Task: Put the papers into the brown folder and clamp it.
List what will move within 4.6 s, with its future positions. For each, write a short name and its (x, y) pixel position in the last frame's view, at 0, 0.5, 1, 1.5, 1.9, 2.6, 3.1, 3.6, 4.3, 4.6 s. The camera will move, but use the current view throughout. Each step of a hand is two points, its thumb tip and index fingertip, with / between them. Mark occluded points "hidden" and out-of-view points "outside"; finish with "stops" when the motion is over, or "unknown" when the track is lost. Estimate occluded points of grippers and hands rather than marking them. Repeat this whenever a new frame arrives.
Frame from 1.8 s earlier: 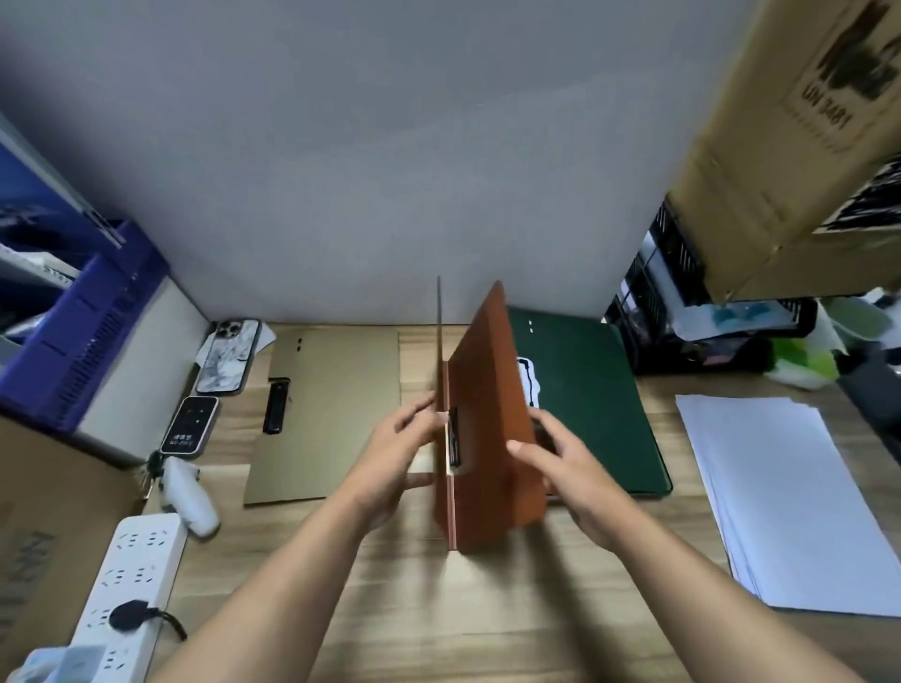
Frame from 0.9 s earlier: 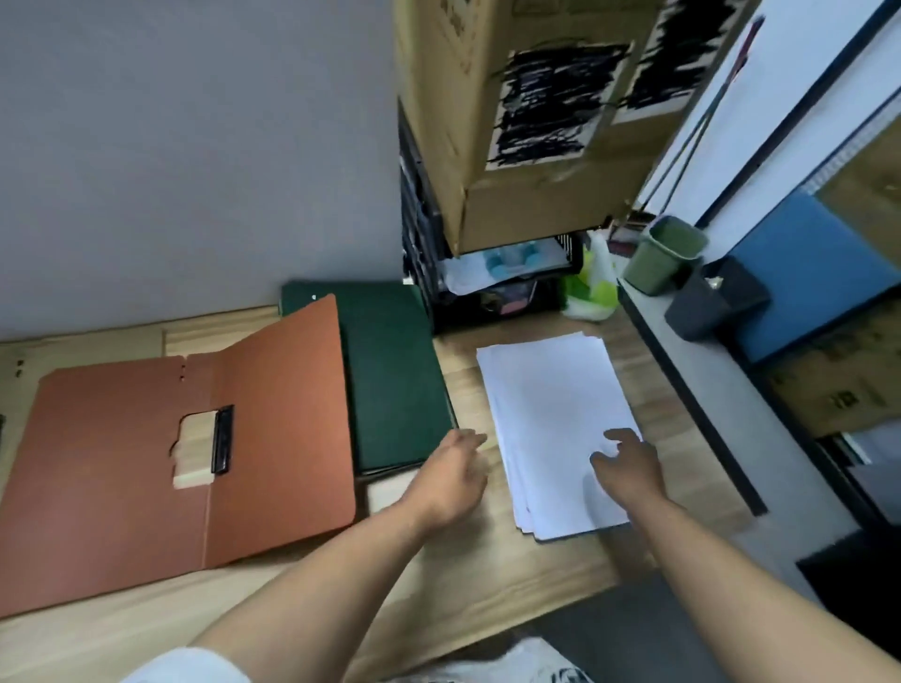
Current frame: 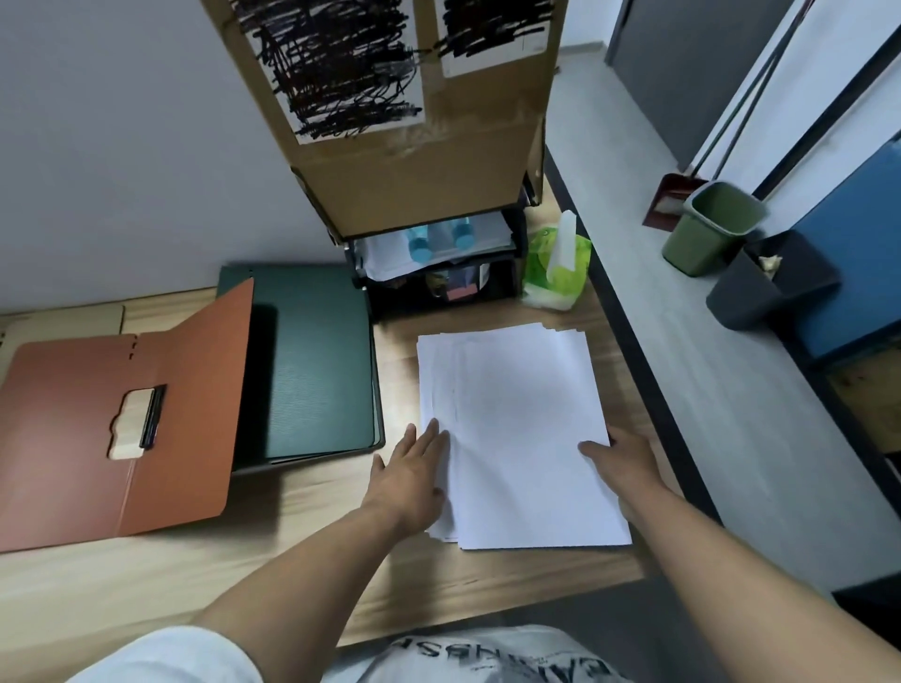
stack of white papers: (527, 437) (538, 436) (539, 437) (511, 424) (504, 372) (459, 396) (239, 437) (202, 407) (187, 406) (193, 409)
left hand: (430, 487)/(442, 428) (430, 484)/(437, 429) (422, 485)/(430, 429) (467, 428)/(438, 395) (470, 386)/(449, 349) (398, 394)/(399, 375) (161, 433)/(174, 411) (154, 415)/(152, 405) (130, 416)/(148, 419) (147, 411)/(153, 414)
right hand: (588, 451)/(580, 440) (606, 451)/(591, 438) (605, 446)/(593, 436) (569, 431)/(561, 416) (579, 409)/(602, 367) (529, 409)/(525, 374) (260, 417)/(258, 372) (215, 389)/(218, 354) (196, 389)/(202, 362) (195, 393)/(210, 359)

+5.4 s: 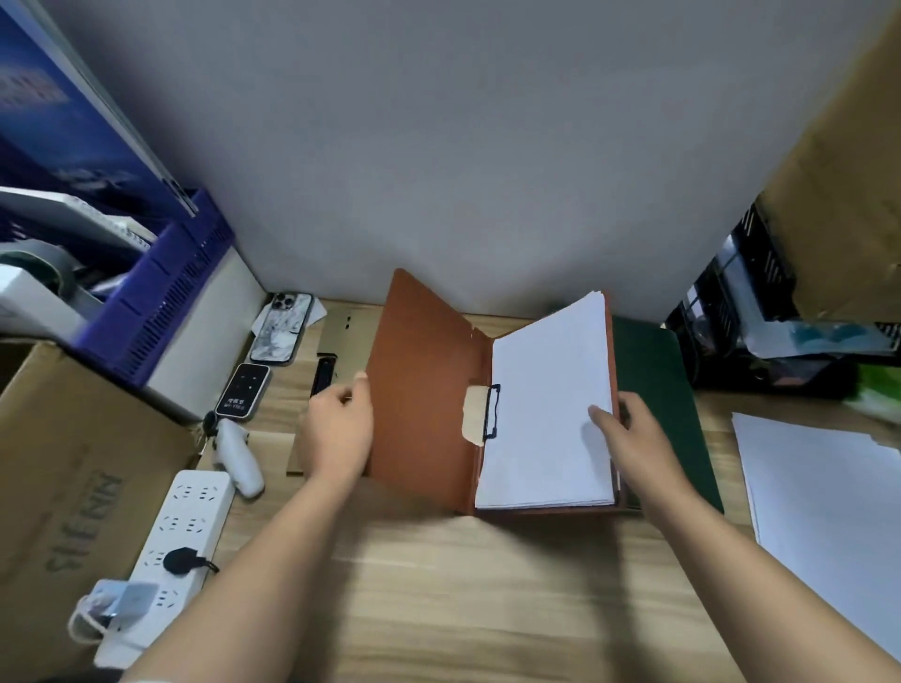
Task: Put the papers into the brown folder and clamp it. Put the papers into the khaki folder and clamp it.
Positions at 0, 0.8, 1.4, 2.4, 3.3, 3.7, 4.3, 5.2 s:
brown folder: (476, 408) (612, 412) (638, 406) stops
khaki folder: (345, 352) (345, 352) (345, 352) (440, 396) (447, 434) stops
stack of white papers: (549, 411) (555, 381) (578, 384) (578, 384) hidden hidden hidden hidden
stack of white papers: (831, 521) (831, 521) (831, 521) (831, 521) (831, 521) (831, 521) (819, 538) (814, 535)
left hand: (361, 373)/(368, 411) (552, 463)/(547, 448) (453, 471)/(446, 450) (449, 420)/(440, 402) (312, 455)/(304, 419) (651, 463)/(687, 453) (816, 566)/(811, 550) (825, 552)/(785, 509)
right hand: (594, 405)/(598, 399) (693, 448)/(700, 439) (550, 458)/(535, 453) (452, 440)/(443, 404) (598, 495)/(612, 445) (778, 522)/(781, 506) outside outside/(900, 525)

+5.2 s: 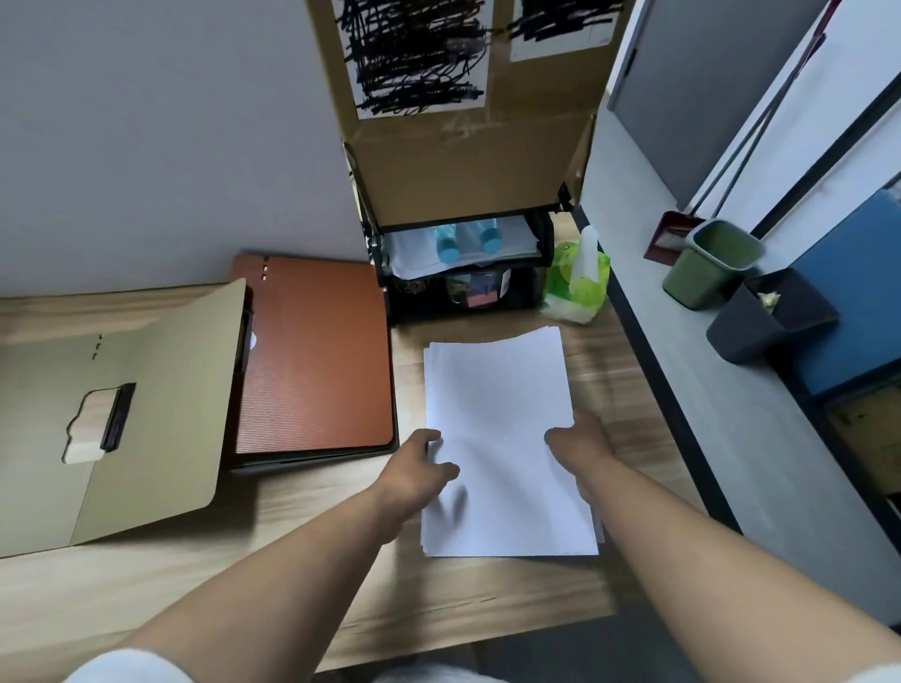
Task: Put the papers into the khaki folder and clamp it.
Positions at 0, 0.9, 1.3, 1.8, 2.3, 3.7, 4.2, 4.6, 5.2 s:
khaki folder: (106, 428) (106, 428) (106, 428) (106, 428) (106, 428) (114, 430) (59, 419) (71, 370) (292, 353)
stack of white papers: (504, 445) (513, 387) (374, 402) (211, 415) (222, 401) (213, 407) (175, 389) (33, 385) (241, 330)
left hand: (455, 462)/(442, 427) (447, 402)/(453, 380) (285, 390)/(295, 371) (96, 415)/(118, 409) (121, 406)/(113, 406) outside outside outside/(27, 382) (191, 392)/(198, 371)
right hand: (556, 440)/(549, 417) (563, 420)/(570, 392) (424, 401)/(422, 365) (209, 387)/(200, 354) (207, 380)/(192, 350) (188, 398)/(242, 364) (139, 366)/(157, 343) outside/(35, 355) (325, 391)/(362, 373)

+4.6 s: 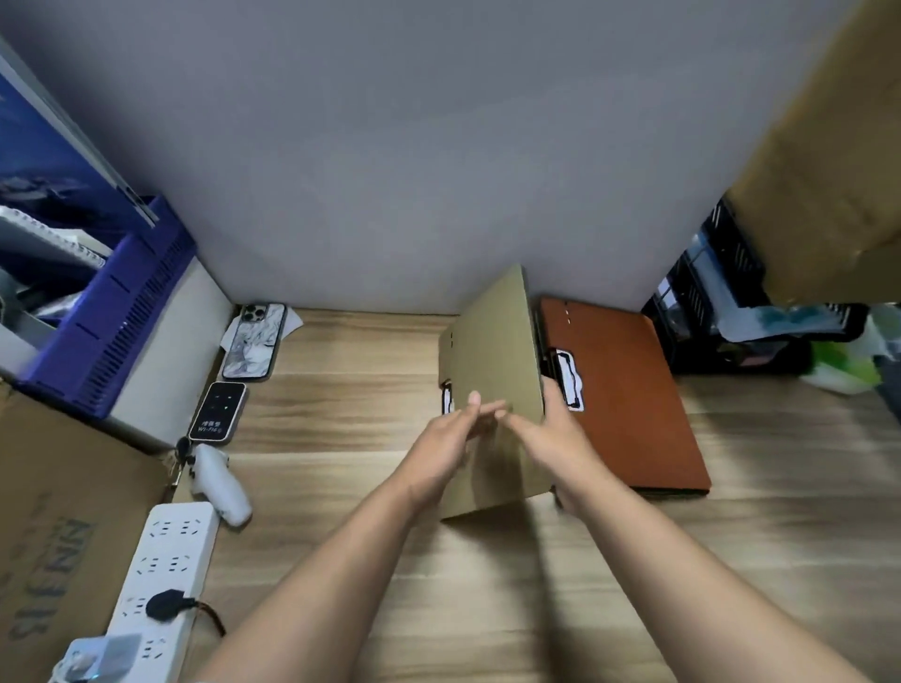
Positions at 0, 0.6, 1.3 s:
khaki folder: (493, 394) (616, 394) (619, 397)
stack of white papers: (448, 401) (570, 364) (581, 378)
left hand: (480, 397)/(509, 406) (597, 427)/(577, 406) (616, 432)/(559, 402)
right hand: (497, 413)/(509, 383) (681, 437)/(688, 422) (689, 433)/(692, 429)

